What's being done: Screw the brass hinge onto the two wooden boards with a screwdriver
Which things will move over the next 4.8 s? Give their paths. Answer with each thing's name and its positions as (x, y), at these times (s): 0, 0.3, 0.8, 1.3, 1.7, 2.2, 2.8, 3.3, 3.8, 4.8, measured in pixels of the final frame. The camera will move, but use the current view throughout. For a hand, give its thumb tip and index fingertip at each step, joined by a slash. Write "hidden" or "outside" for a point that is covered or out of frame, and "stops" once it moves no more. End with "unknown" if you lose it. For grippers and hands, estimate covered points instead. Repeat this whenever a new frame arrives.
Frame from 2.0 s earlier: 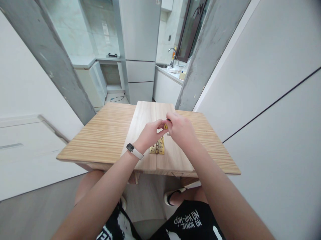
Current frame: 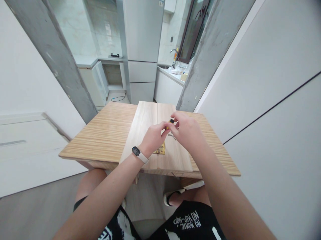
right hand: (169, 123)/(170, 121) (171, 122)/(171, 127) (171, 124)/(165, 127) (166, 122)/(168, 118) (169, 120)/(167, 124) (169, 124)/(163, 119) (169, 123)/(165, 125) (167, 122)/(169, 121) (173, 123)/(165, 124) (169, 125)/(165, 117)

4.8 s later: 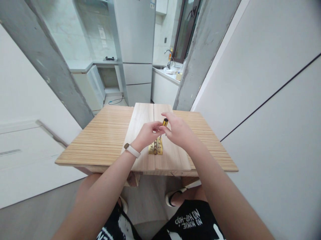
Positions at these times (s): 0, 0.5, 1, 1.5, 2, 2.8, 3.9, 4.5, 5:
yellow and black screwdriver: (164, 125) (163, 127) (163, 127) (162, 126) (161, 126) (163, 125) (206, 157) (172, 130) (158, 129)
left hand: (164, 131)/(165, 130) (164, 130)/(167, 122) (165, 130)/(161, 128) (164, 130)/(165, 127) (163, 131)/(166, 124) (162, 135)/(163, 127) (165, 130)/(166, 131) (144, 135)/(145, 135) (142, 136)/(144, 136)
right hand: (164, 125)/(160, 117) (164, 122)/(158, 122) (162, 122)/(161, 120) (165, 124)/(157, 119) (163, 122)/(156, 119) (163, 126)/(159, 117) (209, 158)/(212, 150) (173, 130)/(176, 124) (158, 128)/(160, 123)

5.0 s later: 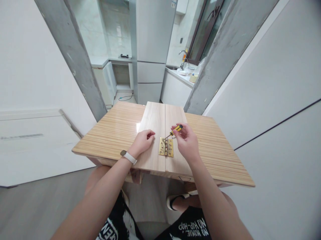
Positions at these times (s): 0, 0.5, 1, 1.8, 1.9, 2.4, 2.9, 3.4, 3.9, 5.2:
yellow and black screwdriver: (175, 131) (174, 130) (172, 130) (168, 128) (168, 128) (169, 126) (167, 127) (166, 128) (168, 128) (164, 127)
left hand: (154, 136)/(156, 136) (154, 136)/(156, 136) (154, 136)/(156, 136) (157, 135)/(156, 129) (160, 134)/(158, 125) (171, 129)/(174, 125) (170, 130)/(168, 126) (170, 132)/(173, 127) (170, 132)/(169, 131) (167, 129)/(166, 125)

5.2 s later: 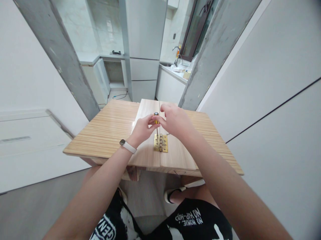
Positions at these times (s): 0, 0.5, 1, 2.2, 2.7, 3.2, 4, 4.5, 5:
right hand: (155, 117)/(160, 115) (157, 116)/(159, 121) (162, 123)/(154, 124) (161, 123)/(152, 124) (159, 118)/(163, 121) (160, 124)/(153, 127) (164, 122)/(159, 121) (158, 119)/(160, 116) (163, 123)/(158, 124)

